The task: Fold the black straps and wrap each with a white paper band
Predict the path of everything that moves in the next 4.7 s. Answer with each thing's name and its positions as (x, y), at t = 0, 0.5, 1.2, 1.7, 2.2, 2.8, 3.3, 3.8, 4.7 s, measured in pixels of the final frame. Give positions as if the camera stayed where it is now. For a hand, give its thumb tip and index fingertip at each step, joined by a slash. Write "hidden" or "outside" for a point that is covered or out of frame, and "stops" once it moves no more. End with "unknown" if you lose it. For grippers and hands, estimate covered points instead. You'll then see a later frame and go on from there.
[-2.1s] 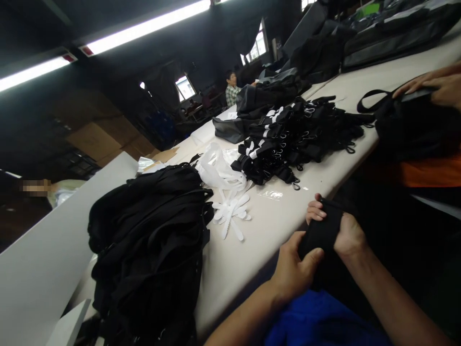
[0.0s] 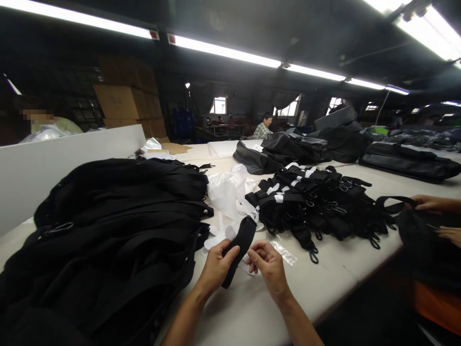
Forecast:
black strap with buckle and hooks: (239, 248) (283, 298) (269, 302) (260, 303) (258, 305) (261, 296) (260, 298) (259, 299) (263, 297)
white paper band: (241, 252) (279, 290) (276, 288) (261, 274) (259, 272) (254, 276) (257, 278) (256, 280) (262, 280)
left hand: (241, 247)/(241, 252) (279, 300)/(282, 305) (277, 298)/(285, 289) (261, 275)/(264, 279) (258, 271)/(259, 279) (254, 268)/(254, 277) (261, 269)/(254, 276) (255, 267)/(250, 276) (255, 264)/(251, 274)
right hand: (250, 251)/(252, 251) (294, 318)/(286, 310) (278, 292)/(275, 293) (265, 276)/(267, 283) (261, 277)/(264, 286) (258, 272)/(261, 284) (262, 274)/(262, 286) (264, 281)/(262, 284) (268, 274)/(274, 296)

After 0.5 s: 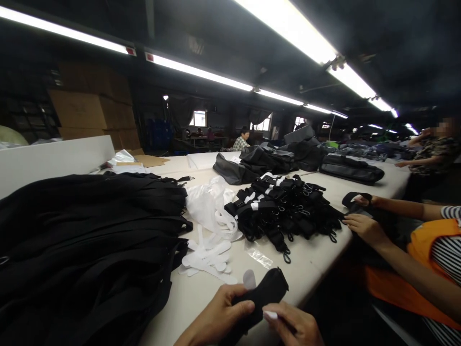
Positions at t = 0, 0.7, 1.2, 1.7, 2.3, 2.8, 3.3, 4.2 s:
black strap with buckle and hooks: (259, 300) (247, 307) (239, 311) (238, 313) (240, 304) (239, 306) (238, 307) (241, 303)
white paper band: (256, 293) (253, 292) (240, 282) (238, 280) (233, 285) (237, 286) (236, 288) (240, 286)
left hand: (255, 301)/(258, 307) (253, 300)/(261, 291) (240, 282)/(243, 285) (237, 278)/(239, 287) (233, 276)/(233, 286) (239, 276)/(234, 285) (235, 275)/(229, 286) (233, 271)/(230, 282)
right hand: (269, 317)/(262, 311) (255, 295)/(253, 297) (244, 283)/(246, 289) (240, 285)/(243, 292) (237, 280)/(240, 291) (241, 281)/(241, 294) (243, 287)/(241, 291) (245, 279)/(251, 301)

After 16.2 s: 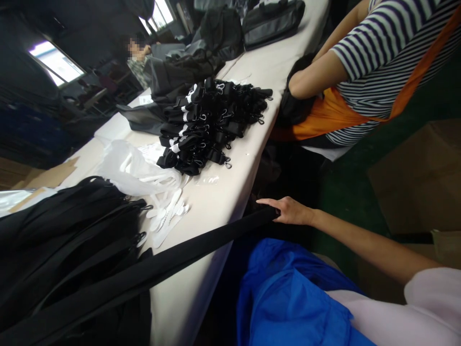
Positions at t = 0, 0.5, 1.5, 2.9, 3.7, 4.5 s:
black strap with buckle and hooks: (155, 269) (185, 266) (231, 209) (189, 171) (193, 176) (181, 231)
right hand: (271, 222)/(257, 203) (290, 237)/(278, 223) (236, 159)/(223, 151) (96, 121)/(86, 103) (199, 102)/(201, 105) unknown

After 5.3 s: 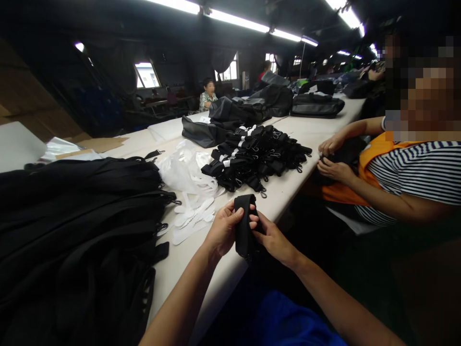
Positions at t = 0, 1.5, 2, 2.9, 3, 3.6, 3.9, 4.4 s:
black strap with buckle and hooks: (244, 224) (280, 220) (259, 216) (172, 198) (169, 198) (199, 209) (202, 209) (200, 214)
white paper band: hidden hidden hidden (208, 210) (207, 211) (214, 256) stops
left hand: (249, 209)/(249, 205) (277, 239)/(273, 234) (258, 240)/(255, 227) (170, 205)/(175, 205) (170, 205)/(175, 206) (195, 214)/(198, 213) (198, 215)/(199, 214) (196, 213)/(201, 217)
right hand: (248, 227)/(245, 212) (282, 198)/(280, 208) (253, 198)/(254, 198) (207, 202)/(211, 200) (208, 201)/(211, 200) (207, 193)/(211, 192) (207, 192)/(210, 191) (207, 193)/(209, 194)

